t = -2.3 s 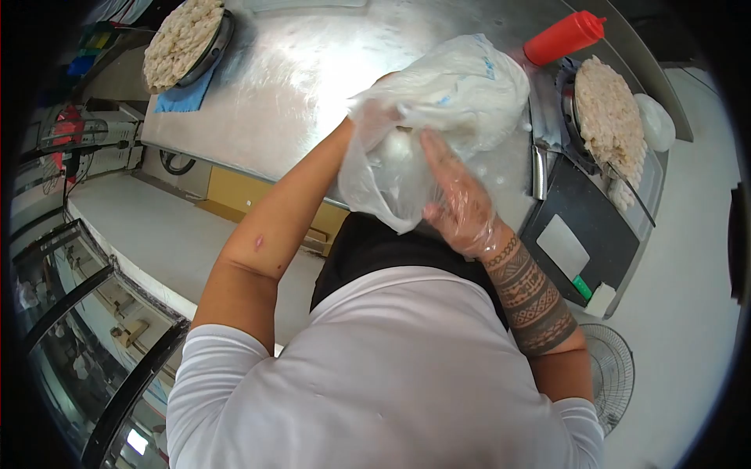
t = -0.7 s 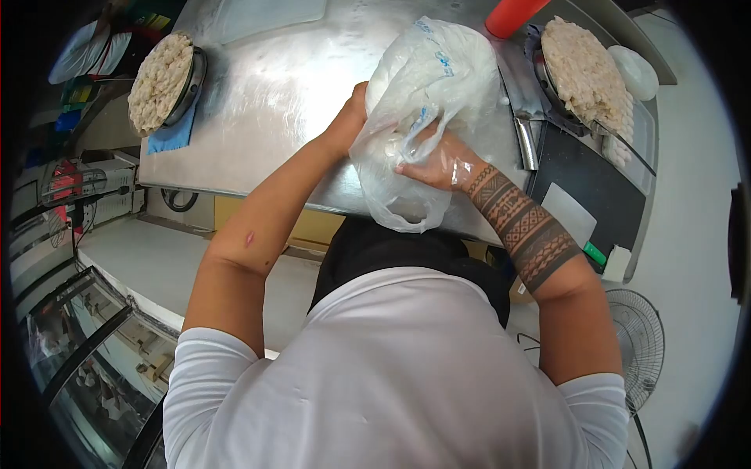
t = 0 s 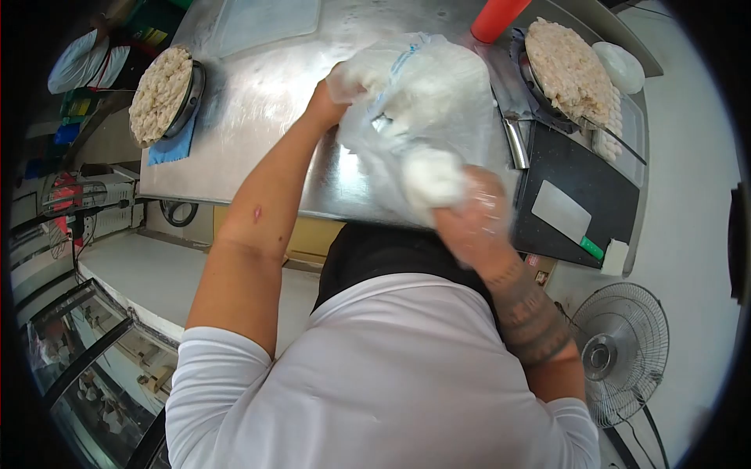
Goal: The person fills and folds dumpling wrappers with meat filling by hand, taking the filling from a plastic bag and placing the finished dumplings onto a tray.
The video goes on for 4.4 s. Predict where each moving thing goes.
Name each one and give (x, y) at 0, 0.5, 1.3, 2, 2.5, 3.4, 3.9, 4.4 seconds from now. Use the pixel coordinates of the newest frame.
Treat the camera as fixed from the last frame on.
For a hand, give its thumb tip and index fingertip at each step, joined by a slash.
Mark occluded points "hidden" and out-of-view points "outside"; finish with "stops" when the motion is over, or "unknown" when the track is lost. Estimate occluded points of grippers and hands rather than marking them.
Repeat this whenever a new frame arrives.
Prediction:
plastic bag of white dough: (417, 103) (411, 120) (408, 84) (325, 157) (432, 98) (406, 65) (394, 19) (394, 19)
small piece of white dough: (433, 177) (489, 168) (497, 158) (497, 158) (497, 158) (479, 155) (460, 139) (466, 136)
red squeeze bottle: (499, 18) (499, 18) (499, 18) (499, 18) (499, 18) (499, 18) (499, 18) (466, 19)
left hand: (367, 92)/(357, 76) (322, 104)/(306, 80) (455, 110)/(455, 96) (279, 111)/(278, 108) (390, 112)/(388, 97) (421, 123)/(414, 65) (482, 30)/outside (500, 40)/outside
right hand: (451, 200)/(462, 171) (502, 172)/(513, 148) (423, 138)/(419, 129) (338, 106)/(344, 105) (411, 133)/(398, 112) (469, 166)/(493, 132) (457, 153)/(473, 125) (466, 143)/(477, 126)

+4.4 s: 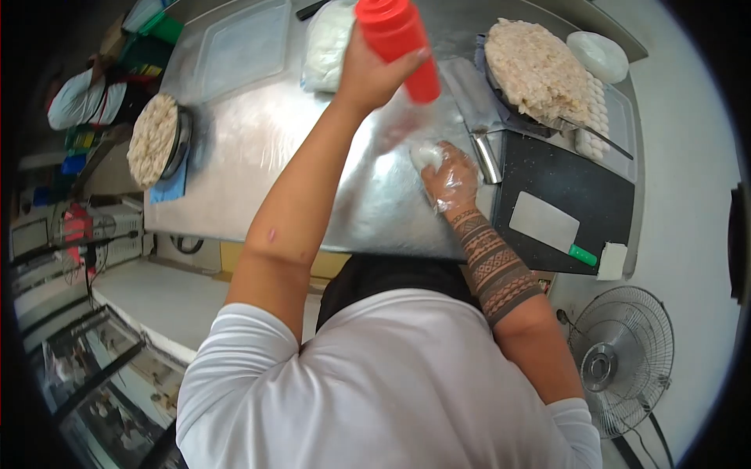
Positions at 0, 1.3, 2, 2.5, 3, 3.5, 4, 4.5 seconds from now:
small piece of white dough: (428, 158) (429, 174) (389, 116) (370, 174) (415, 150) (390, 171) (359, 173) (354, 165)
red squeeze bottle: (399, 42) (315, 214) (275, 117) (274, 92) stops
left hand: (428, 60)/(401, 18) (338, 211)/(322, 188) (296, 122)/(272, 91) (357, 153)/(322, 130) (403, 173)/(412, 149) (373, 187)/(371, 164) (360, 212)/(363, 205) (402, 186)/(418, 167)
right hand: (428, 166)/(439, 147) (429, 186)/(443, 160) (393, 125)/(396, 98) (368, 191)/(371, 171) (386, 183)/(383, 171) (421, 126)/(422, 122) (357, 173)/(375, 148) (366, 162)/(372, 135)

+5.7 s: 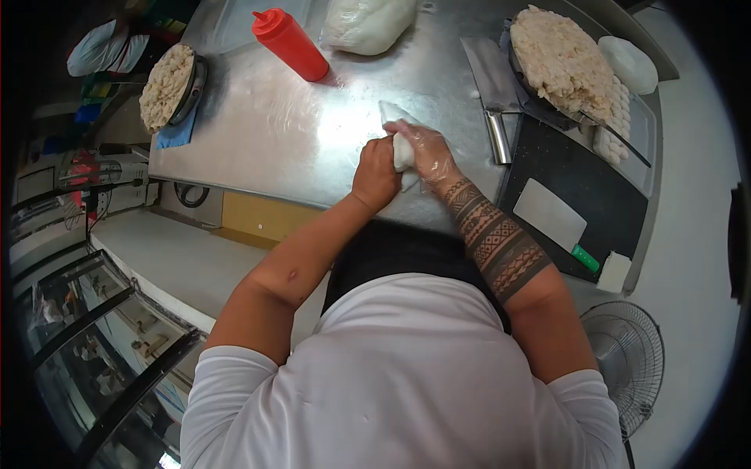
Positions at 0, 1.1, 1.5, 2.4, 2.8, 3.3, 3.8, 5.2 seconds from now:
small piece of white dough: (404, 154) (327, 91) (366, 115) (371, 126) (390, 126) (412, 127) (406, 128) (386, 97)
left hand: (400, 164)/(401, 141) (376, 93)/(380, 68) (366, 101)/(361, 81) (374, 135)/(377, 98) (404, 146)/(425, 135) (451, 78)/(456, 64) (393, 126)/(400, 94) (429, 123)/(443, 112)
right hand: (394, 134)/(387, 128) (354, 90)/(356, 67) (418, 80)/(411, 77) (372, 119)/(396, 104) (385, 118)/(395, 92) (409, 84)/(418, 61) (470, 148)/(460, 149) (399, 104)/(406, 78)

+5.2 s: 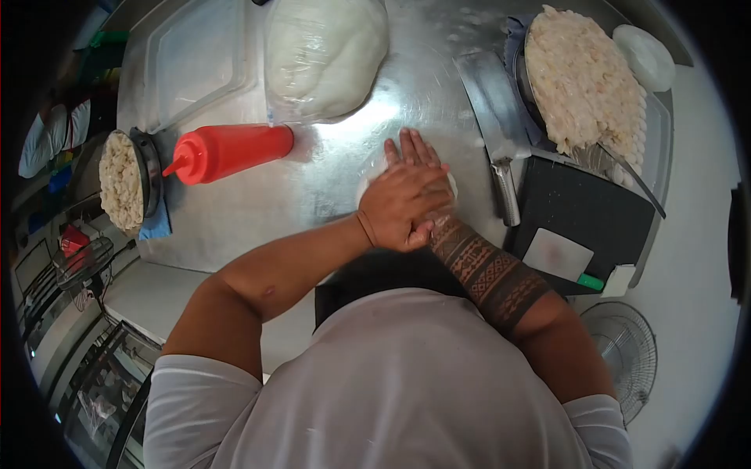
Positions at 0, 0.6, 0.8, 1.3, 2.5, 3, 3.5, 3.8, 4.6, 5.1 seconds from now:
small piece of white dough: (373, 178) (408, 180) (420, 195) (411, 248) (418, 245) (441, 245) (434, 267) (411, 243) (375, 188) (422, 207)
left hand: (432, 224)/(446, 200) (430, 115)/(419, 84) (421, 187)/(423, 148) (412, 243)/(410, 228) (461, 187)/(452, 148) (422, 247)/(439, 218) (415, 272)/(429, 249) (413, 236)/(420, 229) (454, 211)/(465, 186) (444, 149)/(425, 105)
right hand: (389, 171)/(391, 135) (461, 141)/(453, 130) (471, 161)/(458, 161) (410, 234)/(401, 209) (405, 202)/(407, 161) (486, 217)/(474, 210) (465, 223)/(451, 212) (394, 245)/(411, 203) (400, 163)/(405, 126) (491, 189)/(453, 170)

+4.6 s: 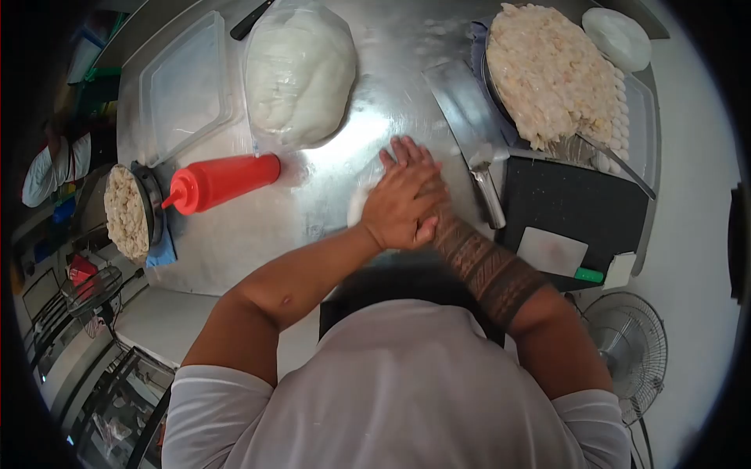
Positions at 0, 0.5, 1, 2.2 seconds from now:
small piece of white dough: (358, 205) (405, 219) (417, 264) (399, 229)
left hand: (434, 219)/(442, 194) (421, 161)/(398, 120) (409, 275)/(420, 257) (434, 148)/(430, 125)
right hand: (381, 179)/(382, 143) (464, 194)/(428, 180) (440, 230)/(399, 225) (403, 191)/(401, 165)

